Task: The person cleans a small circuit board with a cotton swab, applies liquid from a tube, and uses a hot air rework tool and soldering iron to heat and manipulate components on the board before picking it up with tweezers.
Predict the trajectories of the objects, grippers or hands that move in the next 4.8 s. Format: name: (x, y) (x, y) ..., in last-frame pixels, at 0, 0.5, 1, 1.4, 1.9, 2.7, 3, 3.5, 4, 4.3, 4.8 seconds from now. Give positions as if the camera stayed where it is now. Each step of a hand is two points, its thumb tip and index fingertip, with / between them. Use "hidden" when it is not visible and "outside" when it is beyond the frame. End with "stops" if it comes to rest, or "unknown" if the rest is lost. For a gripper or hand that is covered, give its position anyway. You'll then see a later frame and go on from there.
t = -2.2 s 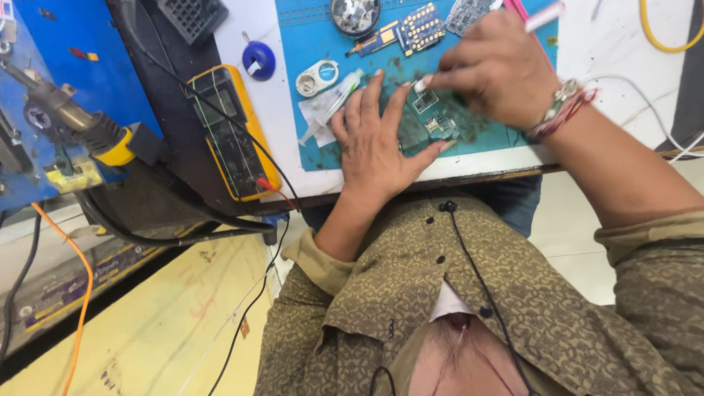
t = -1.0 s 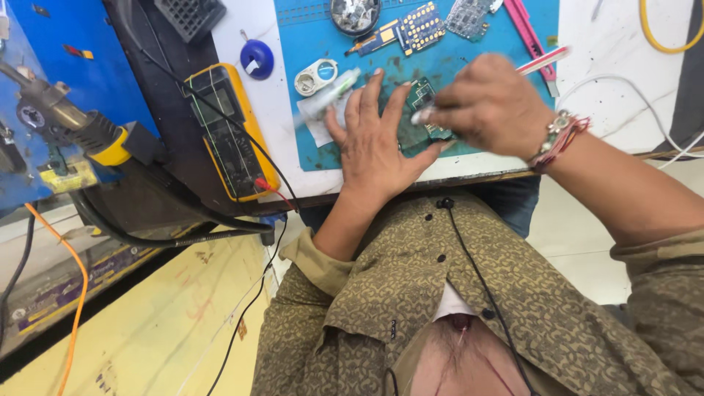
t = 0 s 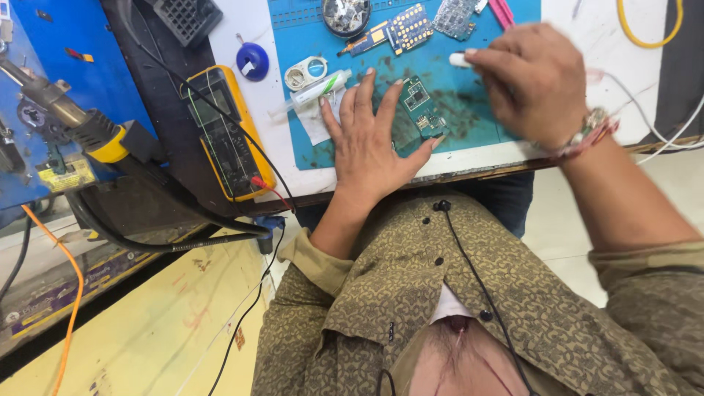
white and pink toothbrush: (526, 66) (482, 105) (482, 107) (486, 120) (489, 102) (492, 103) (501, 110) (573, 62) (561, 46) stops
black and yellow hot air gun: (106, 143) (106, 143) (106, 143) (106, 143) (106, 143) (106, 143) (106, 143) (106, 143) (106, 143) (102, 131) (294, 80)
metal tweezers: hidden hidden hidden hidden hidden hidden hidden hidden hidden (519, 55) (431, 174)
left hand: (437, 145)/(397, 81) (431, 150)/(405, 81) (427, 148)/(405, 77) (427, 149)/(404, 78) (426, 147)/(401, 76) (427, 149)/(403, 79) (426, 148)/(403, 79) (436, 142)/(387, 94) (258, 187)/(221, 183) (182, 173)/(176, 186) (297, 172)/(273, 174)
right hand: (485, 63)/(473, 57) (437, 102)/(431, 95) (435, 109)/(426, 104) (434, 109)/(428, 108) (446, 82)/(443, 78) (442, 106)/(439, 102) (437, 114)/(432, 109) (549, 38)/(554, 33) unknown

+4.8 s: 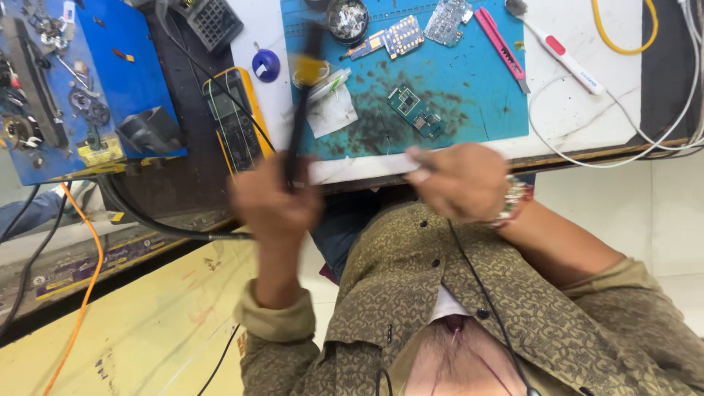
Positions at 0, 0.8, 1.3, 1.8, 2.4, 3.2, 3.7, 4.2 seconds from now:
black and yellow hot air gun: (309, 72) (320, 86) (354, 100) (356, 95) (366, 94) stops
metal tweezers: (431, 166) (450, 136) (460, 120) (458, 119) (450, 120) stops
left hand: (307, 160)/(285, 161) (261, 122)/(270, 112) (299, 55)/(306, 70) (306, 47)/(314, 65) (334, 48)/(337, 65) (341, 54)/(340, 70) stops
right hand: (420, 164)/(418, 159) (400, 155)/(411, 132) (444, 125)/(447, 111) (446, 116)/(447, 102) (436, 123)/(434, 110) stops

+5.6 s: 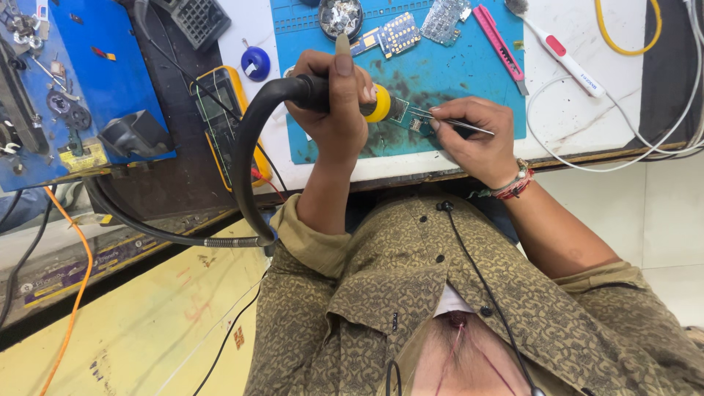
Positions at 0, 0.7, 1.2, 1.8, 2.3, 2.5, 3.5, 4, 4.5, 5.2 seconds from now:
black and yellow hot air gun: (372, 102) (373, 101) (373, 99) (375, 99) (373, 101) (374, 102) (375, 102) (375, 103) (368, 109) (122, 170)
metal tweezers: (450, 121) (453, 122) (453, 122) (453, 121) (451, 121) (452, 121) (453, 121) (453, 122) (463, 113) (462, 113)
left hand: (344, 61)/(343, 78) (346, 60)/(346, 76) (343, 57)/(344, 74) (345, 58)/(345, 74) (337, 62)/(338, 79) (339, 62)/(339, 79) (338, 64)/(340, 81) (336, 64)/(338, 81) (315, 85)/(319, 94) (90, 283)/(113, 213)
right hand: (437, 123)/(437, 113) (440, 123)/(439, 115) (440, 123)/(437, 115) (440, 123)/(437, 115) (438, 124)/(436, 113) (439, 124)/(437, 113) (440, 124)/(438, 113) (441, 124)/(438, 114) (451, 113)/(449, 104) (450, 112)/(453, 104)

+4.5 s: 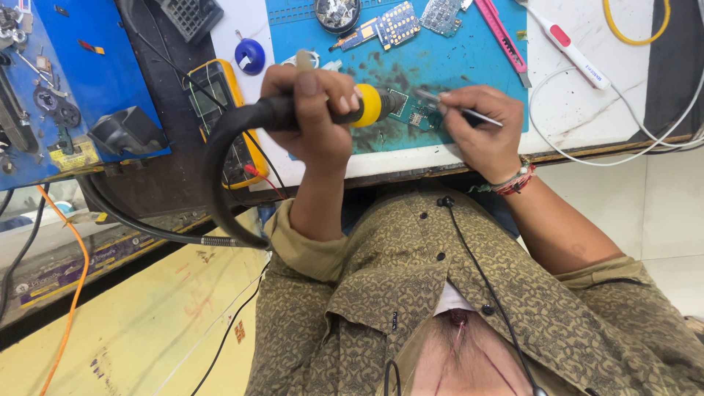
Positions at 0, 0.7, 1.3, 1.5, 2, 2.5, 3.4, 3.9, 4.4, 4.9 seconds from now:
black and yellow hot air gun: (361, 106) (108, 170) (108, 102) (112, 114) (119, 125) stops
metal tweezers: (459, 108) (458, 108) (454, 109) (457, 109) (457, 110) (446, 114) (450, 119) (446, 122) (461, 118) (462, 112)
translucent flux syringe: hidden (309, 86) (309, 86) (309, 86) (315, 85) (342, 108) (350, 110) (354, 111) (352, 109) (344, 99)
left hand: (305, 81)/(310, 90) (78, 287)/(100, 214) (124, 180)/(151, 151) (136, 191)/(165, 160) (326, 97)/(309, 68) (352, 110)/(343, 93) (358, 116)/(353, 101) (360, 119)/(358, 102) (355, 117)/(356, 99) (349, 111)/(345, 90)
right hand: (446, 108)/(444, 99) (445, 107)/(448, 98) (441, 111)/(444, 101) (443, 110)/(447, 100) (442, 109)/(448, 99) (435, 120)/(438, 107) (434, 120)/(434, 108) (434, 124)/(435, 113) (450, 120)/(451, 110) (448, 118)/(454, 103)

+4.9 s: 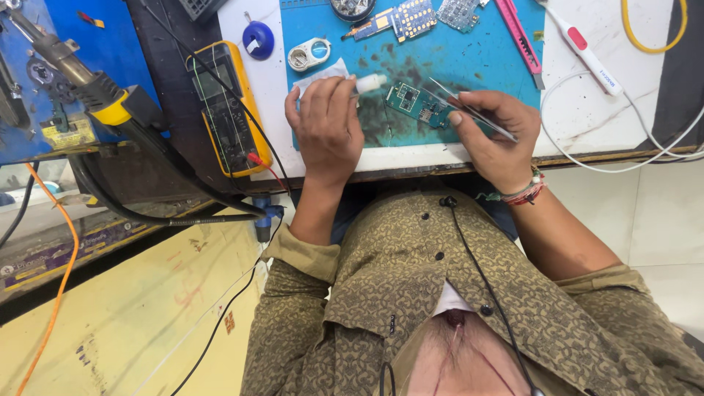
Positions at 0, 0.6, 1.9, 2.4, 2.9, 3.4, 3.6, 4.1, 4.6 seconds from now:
metal tweezers: (471, 110) (461, 118) (457, 122) (466, 115) (469, 109) stops
translucent flux syringe: (350, 90) (354, 86) (354, 86) (354, 86) (370, 93) (378, 100) stops
left hand: (354, 103)/(352, 81) (405, 121)/(398, 107) (407, 122)/(400, 108) (399, 115)/(388, 92) (377, 102)/(366, 77) (381, 109)/(378, 86) stops
right hand: (456, 115)/(463, 100) (444, 117)/(450, 107) (443, 121)/(446, 112) (452, 112)/(457, 102) (454, 110)/(460, 96) stops

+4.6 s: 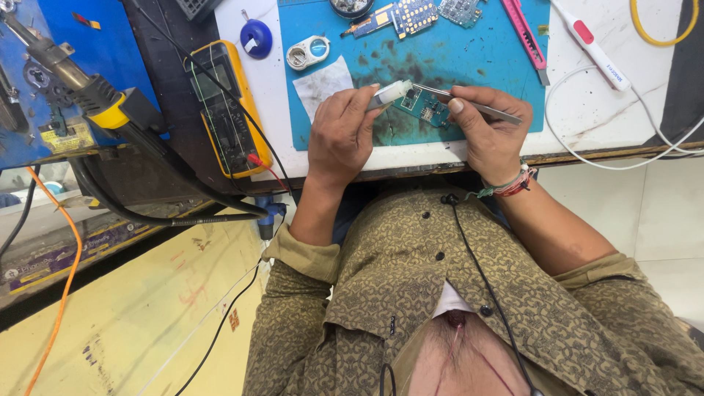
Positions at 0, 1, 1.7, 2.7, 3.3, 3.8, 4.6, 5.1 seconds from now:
metal tweezers: (468, 102) (469, 102) (471, 104) (469, 105) (469, 104) (477, 103) (464, 120) (462, 119)
translucent flux syringe: (375, 100) (377, 101) (376, 104) (380, 105) (356, 88) (338, 80) stops
left hand: (378, 109)/(375, 85) (380, 108)/(377, 86) (381, 109)/(378, 86) (385, 113)/(380, 88) (362, 96)/(352, 73) (377, 104)/(365, 83) (404, 118)/(398, 108) (405, 118)/(399, 109)
right hand: (455, 103)/(455, 91) (459, 103)/(457, 90) (460, 104)/(458, 93) (457, 107)/(457, 94) (458, 106)/(460, 92) (467, 103)/(466, 93) (452, 117)/(457, 112) (447, 117)/(454, 112)

